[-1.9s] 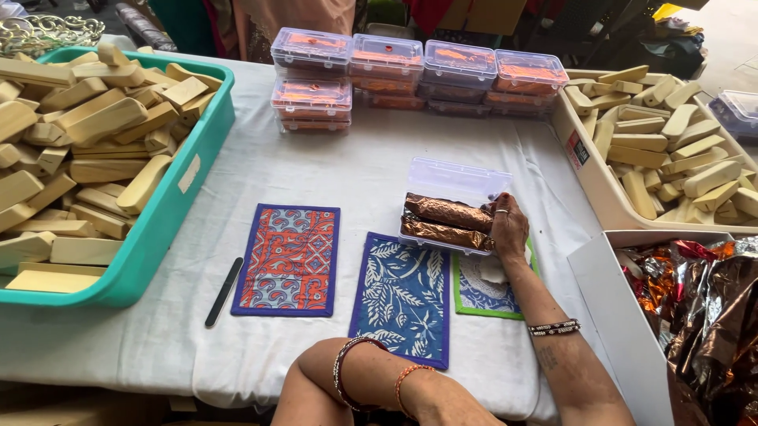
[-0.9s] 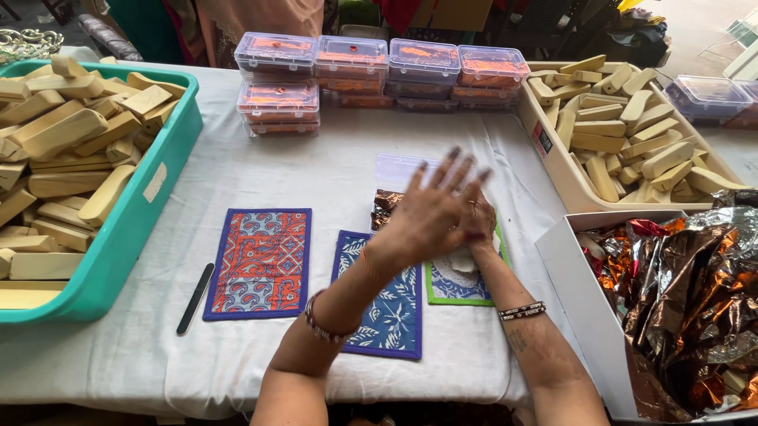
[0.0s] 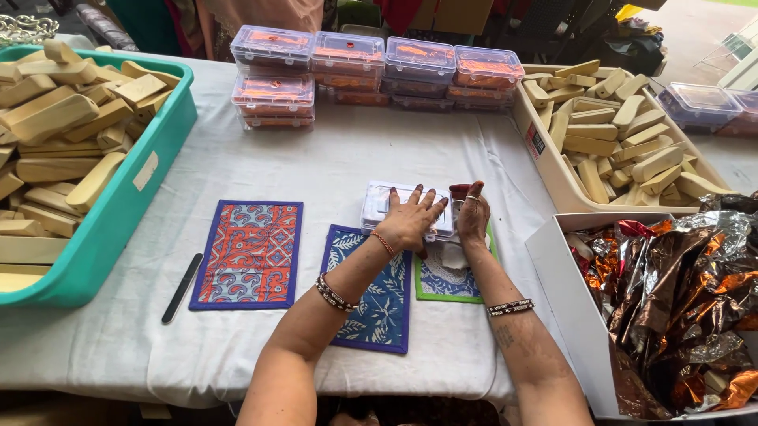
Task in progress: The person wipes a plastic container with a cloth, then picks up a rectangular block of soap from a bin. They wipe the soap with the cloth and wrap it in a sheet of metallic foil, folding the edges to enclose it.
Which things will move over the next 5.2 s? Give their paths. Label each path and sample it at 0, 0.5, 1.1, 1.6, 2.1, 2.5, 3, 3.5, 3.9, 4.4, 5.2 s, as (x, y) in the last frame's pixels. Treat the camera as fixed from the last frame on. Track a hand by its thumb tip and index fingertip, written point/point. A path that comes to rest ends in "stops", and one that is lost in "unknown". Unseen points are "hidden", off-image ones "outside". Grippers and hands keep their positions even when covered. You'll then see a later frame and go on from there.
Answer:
clear plastic container with foil-wrapped bars: (406, 209) (400, 193) (402, 194) (410, 192) (410, 195) (411, 195) (418, 198) (408, 195) (409, 194) (422, 204) (416, 204)
white wiping cloth: (447, 257) (447, 257) (447, 257) (447, 257) (434, 236) (454, 226) (354, 175) (430, 194) (433, 195) (383, 172) (447, 219)
left hand: (426, 259)/(444, 201) (433, 212)/(429, 182) (419, 219)/(405, 174) (407, 223)/(400, 184) (405, 223)/(392, 175) (403, 223)/(388, 166) (399, 217)/(365, 157) (396, 194)/(363, 165) (401, 199)/(371, 162) (398, 204)/(381, 172) (399, 196)/(382, 165)
right hand: (483, 183)/(454, 191) (450, 185)/(453, 181) (448, 188)/(449, 187) (462, 186)/(454, 190) (446, 226)/(448, 208) (478, 218)/(482, 210) (365, 194)/(374, 171) (441, 188)/(444, 173) (449, 188)/(449, 174) (392, 203)/(386, 184) (463, 179)/(455, 169)

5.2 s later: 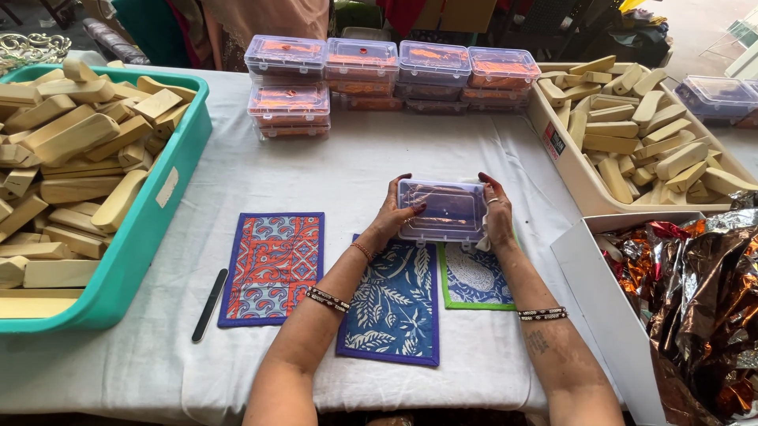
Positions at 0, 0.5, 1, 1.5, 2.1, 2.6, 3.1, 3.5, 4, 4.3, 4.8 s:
clear plastic container with foil-wrapped bars: (441, 212) (429, 201) (445, 220) (418, 188) (452, 216) (415, 185) (442, 202) (435, 201) (430, 204) (440, 205) (412, 185)
white wiping cloth: (486, 231) (475, 232) (489, 220) (469, 233) (488, 229) (455, 217) (494, 189) (493, 187) (457, 172) (486, 192) (460, 207)
left hand: (425, 205)/(404, 174) (408, 198)/(397, 175) (423, 205)/(413, 184) (396, 184)/(381, 175) (445, 218)/(420, 192) (414, 193)/(377, 174) (410, 189)/(385, 168) (417, 196)/(402, 175) (418, 198)/(401, 180) (420, 198)/(404, 177) (390, 187)/(376, 172)
right hand: (488, 186)/(479, 175) (477, 190)/(468, 175) (498, 183)/(476, 178) (468, 191)/(463, 177) (493, 186)/(475, 181) (454, 199)/(446, 188) (481, 189)/(484, 178) (481, 184)/(487, 180) (439, 201)/(441, 178) (488, 184)/(483, 174) (470, 190)/(459, 182)

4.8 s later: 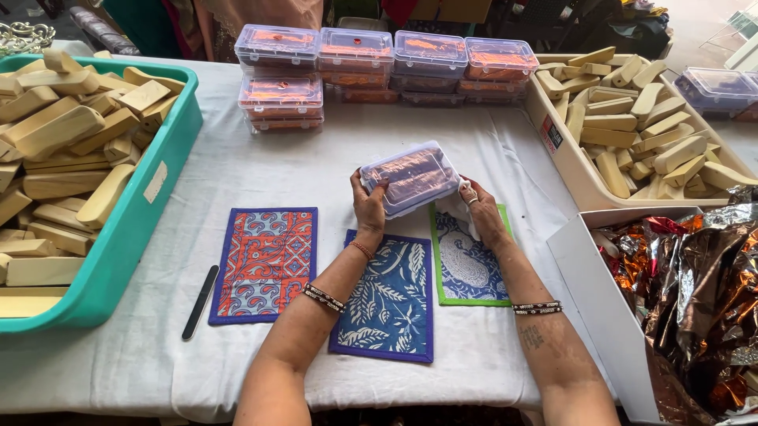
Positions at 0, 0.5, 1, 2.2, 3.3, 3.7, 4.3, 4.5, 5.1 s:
clear plastic container with foil-wrapped bars: (409, 180) (434, 203) (431, 191) (428, 182) (386, 168) (392, 171) stops
white wiping cloth: (457, 202) (481, 185) (475, 211) (471, 212) (451, 205) stops
left hand: (386, 182)/(372, 167) (409, 193)/(401, 173) (399, 185)/(393, 177) (398, 181)/(390, 172) (387, 184)/(340, 170) (400, 195)/(361, 159) (414, 204)/(404, 179) (421, 193)/(405, 179) (410, 191)/(409, 183)
right hand: (467, 185)/(456, 177) (482, 180)/(466, 174) (480, 179)/(473, 171) (475, 186)/(471, 175) (469, 178)/(455, 180) (462, 181)/(451, 182) (459, 182)/(450, 183) (457, 183)/(450, 184) (453, 186)/(449, 184)

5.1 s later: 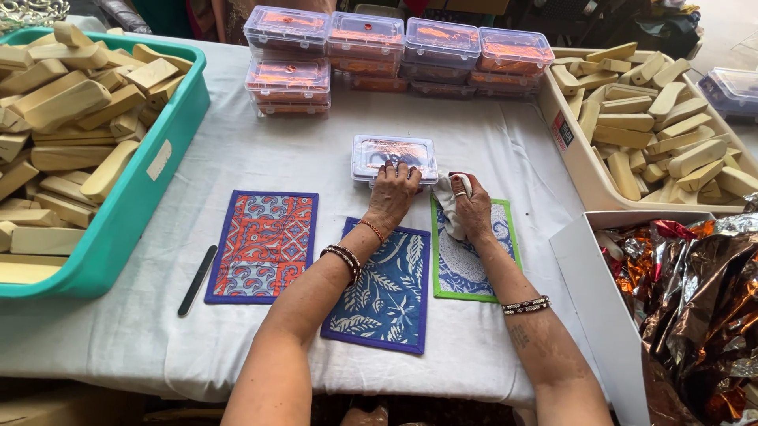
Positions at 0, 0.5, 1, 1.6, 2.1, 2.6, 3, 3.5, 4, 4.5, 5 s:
clear plastic container with foil-wrapped bars: (393, 160) (394, 158) (389, 158) (384, 157) (386, 160) (386, 164) (387, 162) (387, 163) (386, 157) (366, 122) (367, 100)
left hand: (411, 181)/(410, 173) (416, 188)/(412, 174) (413, 184)/(409, 173) (415, 185)/(408, 171) (419, 192)/(411, 169) (418, 195)/(414, 172) (411, 182)/(413, 172) (411, 182)/(412, 177) (404, 175)/(410, 167) (381, 138)/(390, 132) (377, 121)/(387, 112)
right hand: (454, 178)/(450, 176) (450, 179)/(449, 177) (447, 181)/(447, 179) (441, 182)/(445, 179) stops

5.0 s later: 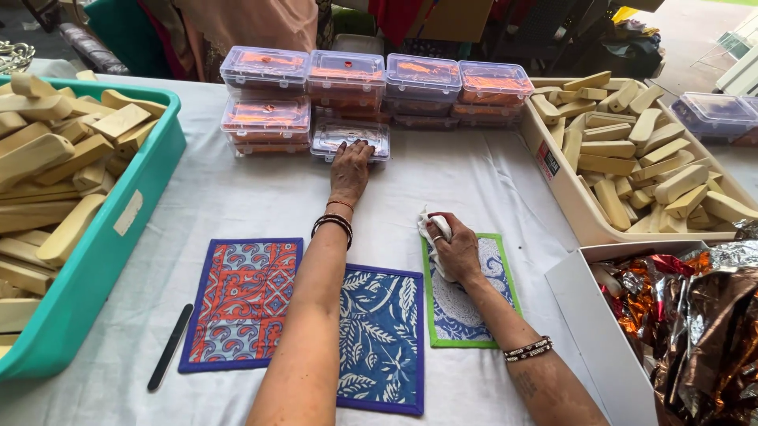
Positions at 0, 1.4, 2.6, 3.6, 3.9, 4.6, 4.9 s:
clear plastic container with foil-wrapped bars: (351, 141) (338, 133) (330, 142) stops
cream soap block with rounded ends: (70, 228) (70, 228) (70, 228) (70, 228) (66, 232) outside outside
left hand: (362, 158)/(372, 148) (345, 160)/(335, 147) (277, 232)/(276, 214) (39, 234)/(17, 220) (79, 244)/(54, 226) outside outside

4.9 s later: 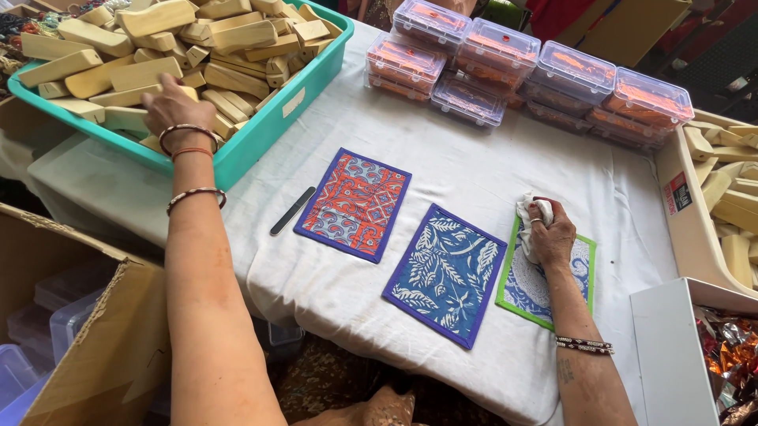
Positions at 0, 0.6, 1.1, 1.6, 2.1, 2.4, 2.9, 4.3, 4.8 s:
cream soap block with rounded ends: (180, 95) hidden hidden hidden hidden hidden (224, 137) stops
cream rectangular soap block: hidden hidden hidden hidden (243, 102) (209, 65) hidden (375, 133) (375, 133)
cream rectangular soap block: hidden hidden hidden hidden hidden hidden (148, 58) (440, 137) (502, 225)
left hand: (197, 107)/(170, 82) (217, 114)/(196, 109) (202, 98)/(184, 82) (229, 99)/(234, 95) (244, 102)/(236, 90) (226, 81)/(205, 69) (203, 57)/(190, 32) (452, 133)/(457, 124) (497, 225)/(506, 202)

